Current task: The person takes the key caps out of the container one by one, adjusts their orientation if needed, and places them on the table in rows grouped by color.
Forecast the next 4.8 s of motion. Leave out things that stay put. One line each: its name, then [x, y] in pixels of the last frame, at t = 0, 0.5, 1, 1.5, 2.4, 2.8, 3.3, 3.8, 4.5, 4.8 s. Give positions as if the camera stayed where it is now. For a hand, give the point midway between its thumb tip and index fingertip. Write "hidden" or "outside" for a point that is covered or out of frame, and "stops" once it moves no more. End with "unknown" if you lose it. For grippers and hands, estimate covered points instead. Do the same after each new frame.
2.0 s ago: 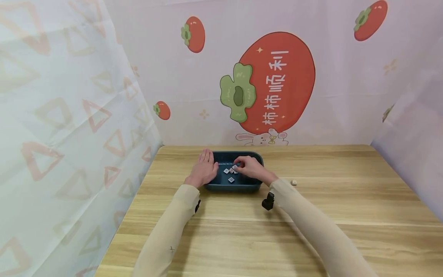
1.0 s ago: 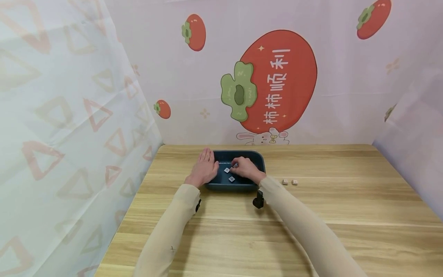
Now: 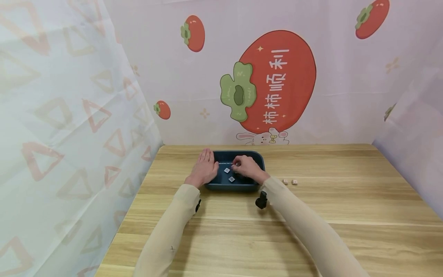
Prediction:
pale pink key cap: [234, 167] [238, 163] [245, 162] [254, 164] [277, 167] [288, 171] [296, 175] [301, 180] [305, 182] [304, 182]
right hand: [232, 167] [237, 163] [243, 163] [252, 164] [277, 169] [287, 173] [296, 178] [301, 181] stops

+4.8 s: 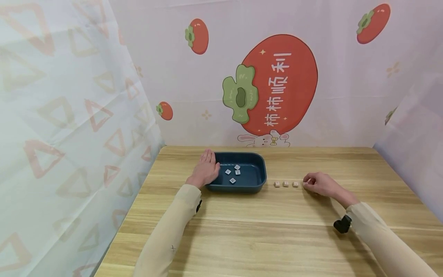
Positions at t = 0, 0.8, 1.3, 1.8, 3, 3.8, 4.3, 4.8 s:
right hand: [305, 185] [296, 175] [280, 174] [270, 172] [245, 170] [236, 176] [232, 179] [230, 181]

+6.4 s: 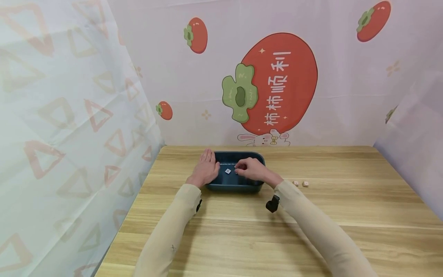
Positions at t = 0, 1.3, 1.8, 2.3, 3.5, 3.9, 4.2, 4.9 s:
white key cap: [237, 171] [262, 172] [271, 176] [277, 182] [278, 190] stops
right hand: [235, 172] [262, 175] [270, 178] [278, 185] [280, 192] [280, 191] [277, 185] [261, 173]

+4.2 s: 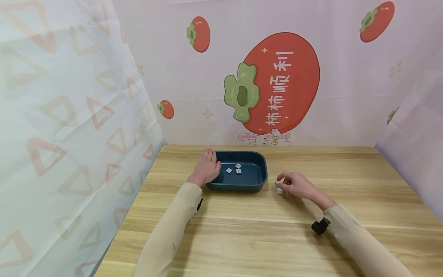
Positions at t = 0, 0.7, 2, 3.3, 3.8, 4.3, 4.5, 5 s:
right hand: [279, 185] [263, 173] [239, 171] [236, 171] [236, 172] [235, 169] stops

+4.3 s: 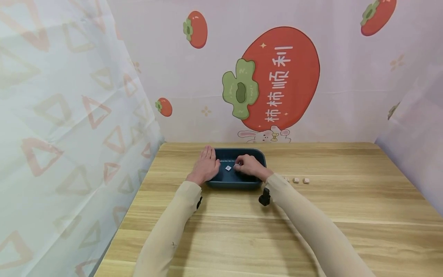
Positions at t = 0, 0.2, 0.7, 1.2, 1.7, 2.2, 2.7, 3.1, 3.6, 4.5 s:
white key cap: [237, 167] [236, 166] [237, 165] [242, 163] [248, 164] [260, 166] [270, 168] [277, 172] [284, 178] [288, 187]
right hand: [235, 167] [235, 166] [235, 165] [241, 165] [248, 165] [259, 166] [270, 170] [277, 175] [286, 180] [289, 189]

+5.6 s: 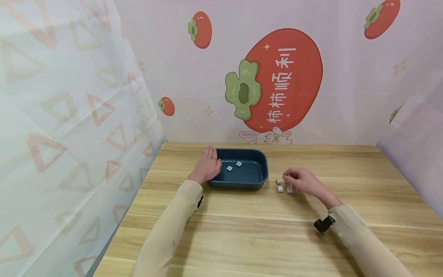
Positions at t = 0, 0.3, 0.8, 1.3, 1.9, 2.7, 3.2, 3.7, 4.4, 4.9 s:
right hand: [284, 179] [276, 174] [263, 170] [252, 167] [240, 168] [231, 169] [228, 168] [228, 170] [233, 169] [235, 166]

